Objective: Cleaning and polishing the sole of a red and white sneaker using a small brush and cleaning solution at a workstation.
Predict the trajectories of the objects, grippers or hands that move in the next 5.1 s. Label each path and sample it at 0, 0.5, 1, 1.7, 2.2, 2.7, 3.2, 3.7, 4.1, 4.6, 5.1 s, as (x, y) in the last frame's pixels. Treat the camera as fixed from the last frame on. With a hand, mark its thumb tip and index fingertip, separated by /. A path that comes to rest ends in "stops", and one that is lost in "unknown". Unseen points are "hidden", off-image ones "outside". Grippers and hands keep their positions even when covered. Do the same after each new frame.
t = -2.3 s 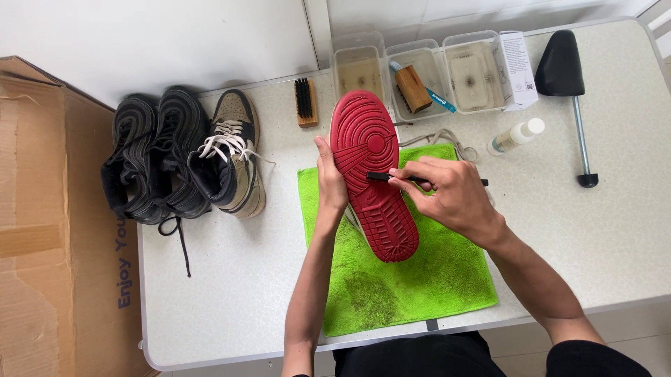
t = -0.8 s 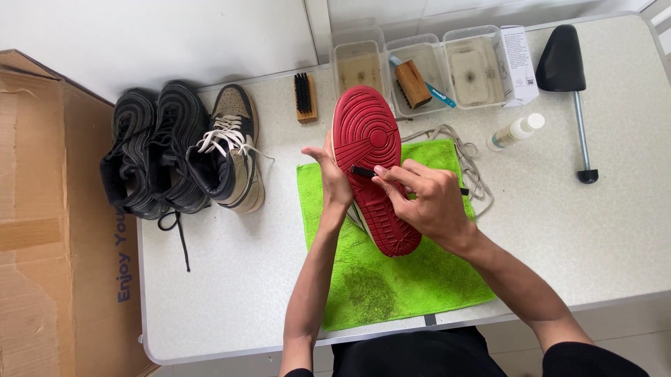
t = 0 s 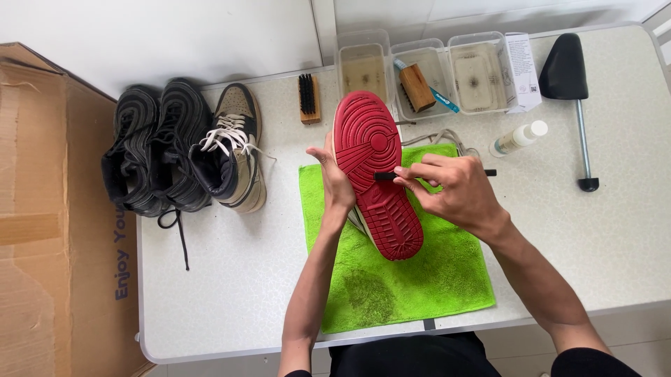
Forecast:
thin black cleaning brush: (432, 175) (419, 183) (451, 161) (426, 174) (421, 167) (437, 154) (422, 161) (441, 117) (435, 136) (424, 164) (448, 137)
left hand: (309, 150)/(354, 115) (311, 142)/(345, 118) (325, 136)/(345, 118) (333, 141)/(343, 121) (326, 134)/(345, 119) (337, 135)/(348, 117) (335, 133)/(351, 126) (343, 130)/(367, 158) (346, 139)/(365, 163) (339, 137)/(368, 165) (335, 141)/(367, 163)
right hand: (401, 176)/(407, 185) (386, 179)/(390, 188) (415, 166)/(427, 174) (401, 171)/(398, 184) (392, 169)/(396, 174) (406, 165)/(407, 175) (393, 162)/(394, 166) (403, 144)/(415, 142) (392, 155)/(409, 160) (386, 159)/(391, 174) (404, 142)/(413, 150)

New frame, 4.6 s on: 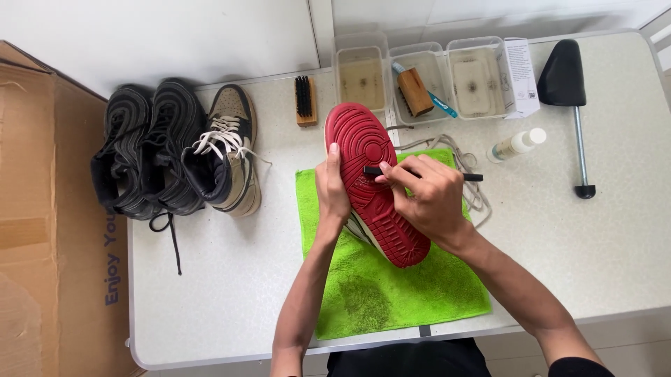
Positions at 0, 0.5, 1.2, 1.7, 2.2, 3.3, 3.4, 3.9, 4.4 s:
thin black cleaning brush: (423, 174) (448, 148) (420, 167) (424, 207) (401, 212) (409, 207) (406, 210) (404, 145) (390, 106)
left hand: (337, 145)/(366, 173) (332, 149)/(364, 171) (338, 150)/(363, 176) (337, 142)/(364, 162) (324, 153)/(370, 167) (310, 157)/(327, 133) (312, 162)/(340, 132) (290, 145)/(311, 135) (285, 146)/(299, 138)
right hand: (384, 169)/(389, 184) (403, 152)/(412, 161) (386, 173)/(392, 185) (389, 201)/(389, 200) (365, 201)/(366, 208) (371, 200)/(371, 203) (367, 202)/(366, 206) (397, 152)/(389, 125) (385, 95)/(384, 90)

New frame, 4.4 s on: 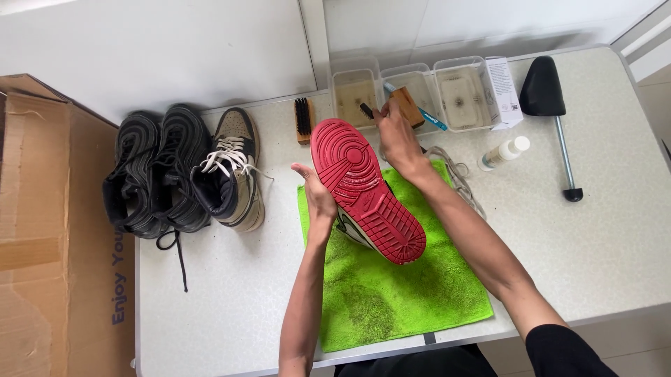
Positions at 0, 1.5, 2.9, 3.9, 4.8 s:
thin black cleaning brush: (384, 121) (407, 202) (403, 216) (404, 210) (407, 204)
left hand: (288, 161)/(300, 155) (305, 169)/(322, 157) (309, 170)/(343, 150) (306, 167)/(346, 176) (323, 165)/(358, 186)
right hand: (378, 112)/(377, 108) (376, 201)/(375, 198) (367, 212)/(372, 214) (368, 211)/(370, 212) (368, 204)/(375, 207)

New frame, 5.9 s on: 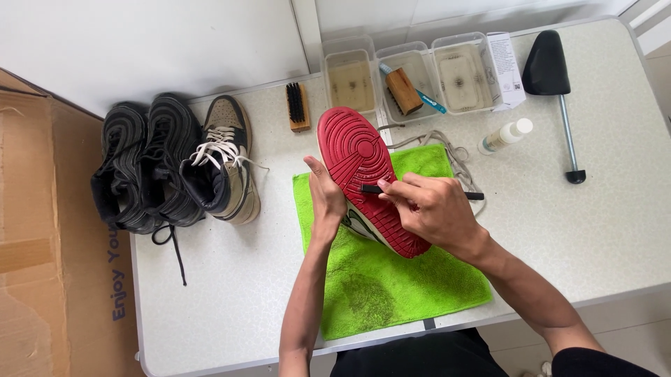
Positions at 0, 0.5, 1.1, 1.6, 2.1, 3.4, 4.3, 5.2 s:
thin black cleaning brush: (420, 193) (392, 195) (433, 164) (419, 163) (406, 179) (410, 171) (420, 135) (407, 157)
left hand: (306, 169)/(346, 175) (306, 167)/(353, 167) (316, 149)/(347, 173) (311, 162)/(333, 159) (308, 154)/(353, 172) (318, 163)/(342, 176) (324, 155)/(348, 172) (321, 153)/(350, 166)
right hand: (384, 190)/(389, 199) (356, 189)/(359, 195) (398, 168)/(397, 166) (385, 174)/(384, 180) (364, 180)/(366, 186) (367, 172)/(371, 185) (382, 164)/(388, 162) (366, 166)/(372, 168)

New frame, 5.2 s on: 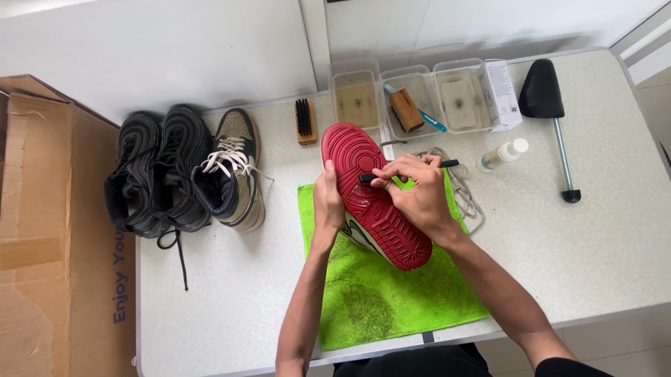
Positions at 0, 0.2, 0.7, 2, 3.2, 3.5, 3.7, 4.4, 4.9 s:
red-soled sneaker: (372, 197) (371, 196) (361, 194) (390, 218) (392, 219) (402, 217) (392, 193) (370, 204) (376, 235)
thin black cleaning brush: (409, 171) (406, 168) (430, 155) (402, 188) (420, 161) (534, 136) (493, 153) (461, 145) (469, 150)
left hand: (327, 165)/(354, 179) (339, 165)/(353, 181) (327, 155)/(343, 165) (431, 230)/(423, 234) (429, 219)/(426, 226) (430, 179)/(420, 183) (364, 145)/(380, 159) (406, 178)/(395, 181) (432, 224)/(420, 212)
right hand: (370, 178)/(376, 180) (369, 176)/(374, 178) (401, 164)/(425, 149) (394, 188)/(385, 163) (401, 155)/(447, 112) (561, 116)/(613, 92) (506, 136)/(507, 99) (459, 135)/(459, 114) (469, 127)/(477, 112)

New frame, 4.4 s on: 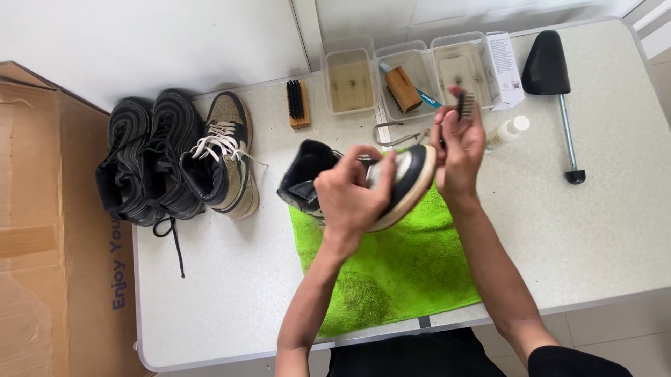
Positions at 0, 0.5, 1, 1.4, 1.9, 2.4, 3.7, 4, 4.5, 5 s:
red-soled sneaker: (359, 186) (369, 219) (370, 218) (355, 184) (358, 155) (407, 136) (336, 146) (330, 146) (338, 153) (343, 145)
thin black cleaning brush: (455, 123) (464, 128) (467, 132) (460, 133) (412, 177) (457, 157) (387, 100) (383, 105) (387, 105) (401, 116)
green microfiber towel: (386, 245) (386, 245) (386, 245) (386, 245) (386, 245) (406, 248) (382, 241) stops
left hand: (396, 158)/(385, 161) (427, 207)/(414, 195) (424, 205)/(413, 198) (358, 137)/(359, 136) (314, 123)/(334, 115) (348, 214)/(346, 185) (323, 189)/(285, 146) (320, 184)/(292, 146) (323, 187)/(307, 148) (329, 184)/(317, 136)
right hand: (452, 112)/(453, 89) (464, 103)/(472, 87) (464, 108)/(474, 91) (447, 117)/(451, 95) (362, 242)/(405, 134) (403, 198)/(474, 112) (377, 100)/(371, 75) (374, 109)/(371, 80) (380, 105)/(378, 99) (377, 134)/(380, 130)

